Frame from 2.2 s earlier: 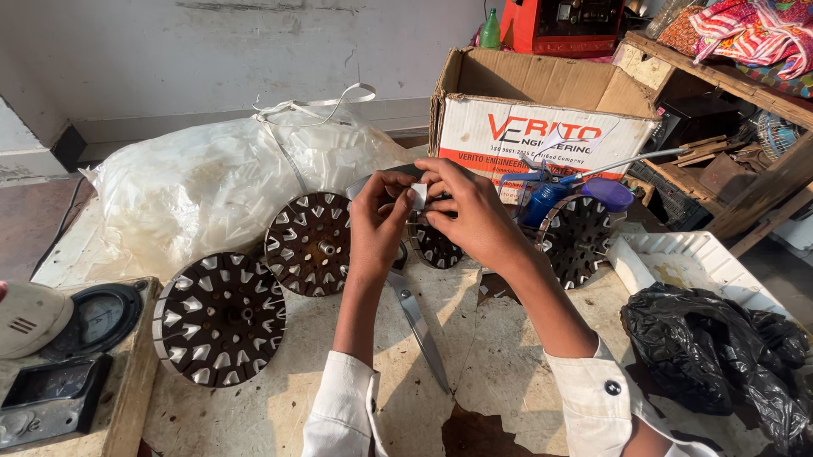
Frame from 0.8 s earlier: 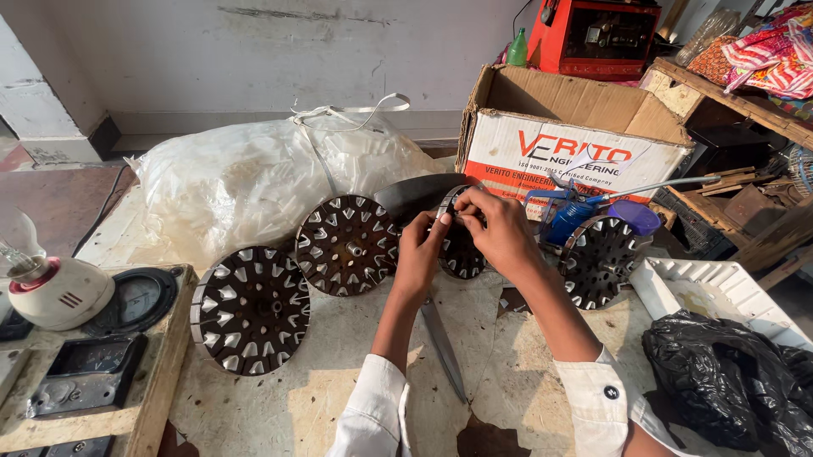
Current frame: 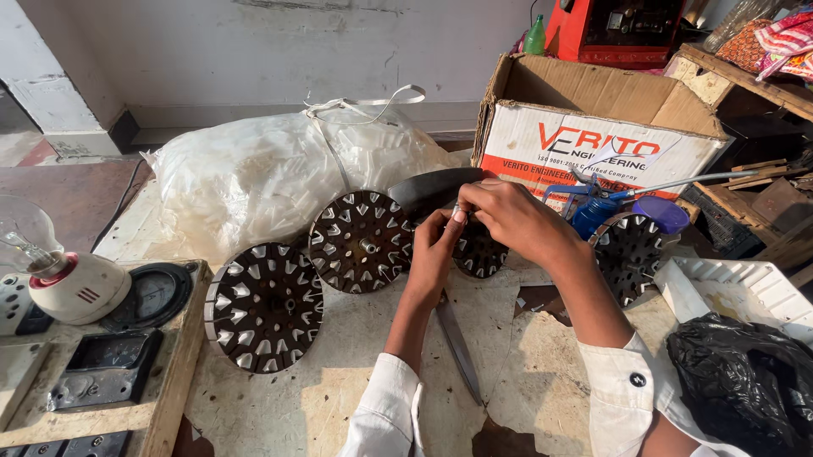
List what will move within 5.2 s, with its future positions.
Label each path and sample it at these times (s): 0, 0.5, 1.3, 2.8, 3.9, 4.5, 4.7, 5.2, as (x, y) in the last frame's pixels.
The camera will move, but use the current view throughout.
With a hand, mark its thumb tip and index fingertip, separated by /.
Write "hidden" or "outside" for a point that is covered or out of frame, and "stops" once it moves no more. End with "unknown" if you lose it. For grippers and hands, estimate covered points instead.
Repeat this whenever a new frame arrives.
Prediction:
small white insulation paper piece: (460, 212) (470, 210) (476, 213) hidden hidden hidden hidden hidden
small white insulation paper piece: hidden hidden hidden hidden (502, 217) (467, 198) (476, 195) (462, 192)
left hand: (461, 215)/(467, 222) (463, 209)/(469, 218) (457, 205)/(466, 210) (474, 210)/(456, 214) (448, 206)/(444, 185) (452, 188)/(453, 215) (458, 190)/(466, 213) (460, 191)/(459, 192)
right hand: (474, 214)/(472, 205) (480, 215)/(485, 192) (487, 224)/(477, 209) (557, 239)/(546, 233) (510, 213)/(507, 203) (480, 202)/(474, 192) (490, 190)/(490, 179) (478, 206)/(478, 199)

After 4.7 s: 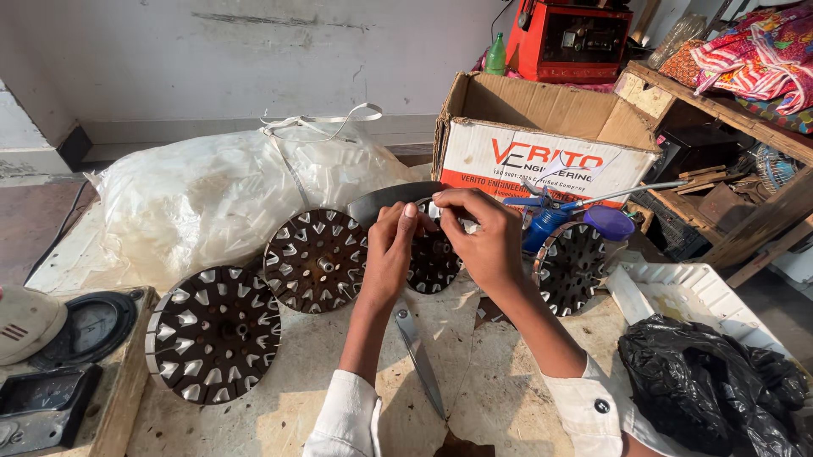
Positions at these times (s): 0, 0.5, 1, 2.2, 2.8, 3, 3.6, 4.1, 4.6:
small white insulation paper piece: (431, 211) (418, 208) (427, 215) (418, 223) (414, 222) (415, 221) (425, 224) hidden hidden
left hand: (413, 207)/(424, 228) (416, 207)/(416, 207) (426, 222)/(421, 207) (406, 224)/(380, 194) (400, 221)/(417, 213) (399, 221)/(418, 214) (408, 218)/(415, 215) (426, 223)/(414, 224) (389, 221)/(384, 207)
right hand: (443, 206)/(443, 196) (433, 221)/(433, 214) (437, 218)/(434, 212) (432, 229)/(425, 217) (431, 220)/(429, 217) (431, 222)/(434, 220) (435, 236)/(431, 215) (511, 246)/(501, 238) (512, 280)/(501, 276)

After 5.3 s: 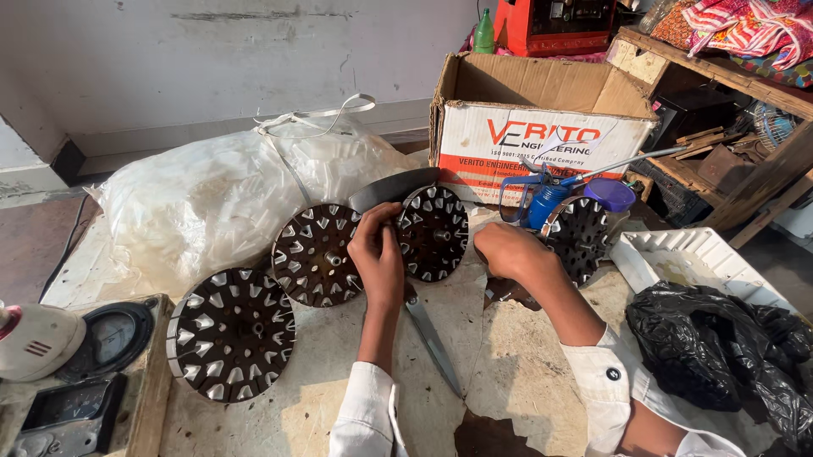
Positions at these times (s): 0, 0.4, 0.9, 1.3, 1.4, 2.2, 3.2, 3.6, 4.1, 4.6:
dark slotted motor stator: (432, 234) (444, 221) (447, 204) (447, 204) (447, 204) (448, 202) (442, 219) (447, 226) (477, 241) (478, 238)
small white insulation paper piece: hidden hidden (437, 205) (443, 215) (442, 211) (474, 196) (422, 206) (430, 205) hidden hidden
left hand: (386, 226)/(396, 208) (423, 224)/(425, 199) (426, 213)/(441, 223) (439, 217)/(436, 213) (437, 218)/(434, 216) (447, 213)/(422, 187) (420, 212)/(415, 197) (421, 212)/(420, 196) (452, 209)/(458, 199) (455, 211)/(465, 205)
right hand: (503, 260)/(494, 254) (503, 256)/(494, 248) (456, 208)/(444, 197) (450, 218)/(441, 198) (447, 226)/(438, 196) (472, 203)/(475, 198) (440, 201)/(438, 194) (445, 206)/(447, 202) (477, 211)/(480, 208) (483, 210)/(486, 206)

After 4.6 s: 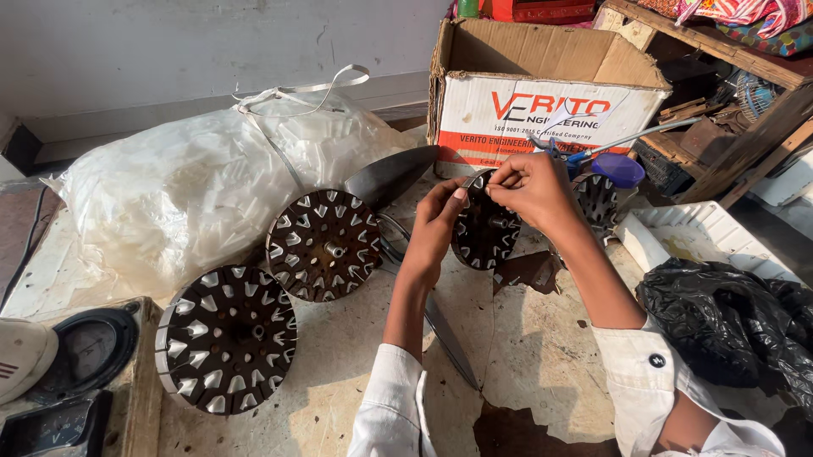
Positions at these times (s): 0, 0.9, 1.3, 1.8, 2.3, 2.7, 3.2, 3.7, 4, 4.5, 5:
small white insulation paper piece: hidden hidden hidden hidden hidden (453, 176) (467, 180) (463, 175) (472, 186) (488, 186) (471, 196)
left hand: (461, 193)/(470, 185) (411, 184)/(422, 180) (433, 232)/(421, 211) (420, 229)/(413, 219) (434, 213)/(431, 196) (451, 180)/(451, 171) (460, 179)/(462, 183) (464, 179)/(459, 192) (465, 183)/(465, 191) (450, 183)/(460, 181) (451, 188)/(461, 208)
right hand: (489, 191)/(491, 186) (486, 198)/(478, 172) (484, 193)/(477, 169) (489, 194)/(477, 169) (485, 193)/(478, 168) (489, 187)/(487, 154) (471, 201)/(464, 166) (479, 206)/(471, 174) (479, 209)/(474, 171) (488, 187)/(492, 182) (481, 196)/(487, 190)

